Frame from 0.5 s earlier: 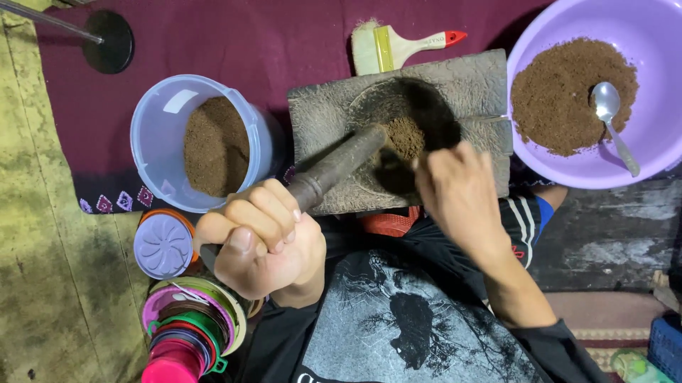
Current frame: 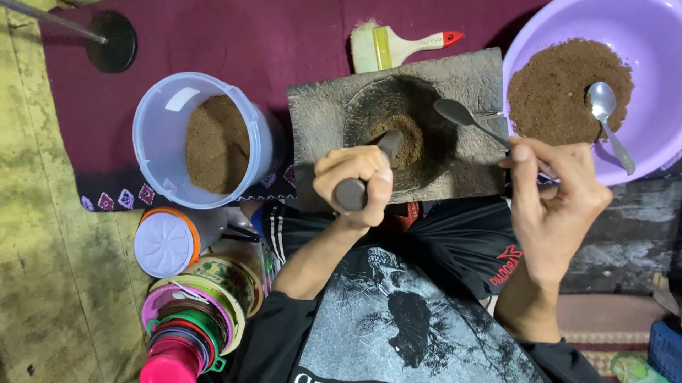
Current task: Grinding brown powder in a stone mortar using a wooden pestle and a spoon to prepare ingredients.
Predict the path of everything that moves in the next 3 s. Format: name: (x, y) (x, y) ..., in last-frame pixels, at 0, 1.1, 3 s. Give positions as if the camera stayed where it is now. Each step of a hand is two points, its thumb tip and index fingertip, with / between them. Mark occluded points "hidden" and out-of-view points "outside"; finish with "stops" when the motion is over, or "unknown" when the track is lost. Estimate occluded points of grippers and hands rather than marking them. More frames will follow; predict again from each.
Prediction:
dark wooden pestle: (379, 159) (343, 172) (364, 159)
dark metal spoon: (491, 134) (425, 142) (448, 121)
left hand: (384, 173)/(375, 195) (323, 188)/(308, 218) (359, 173)/(348, 197)
right hand: (521, 147)/(513, 142) (426, 153)/(430, 158) (461, 123)/(462, 125)

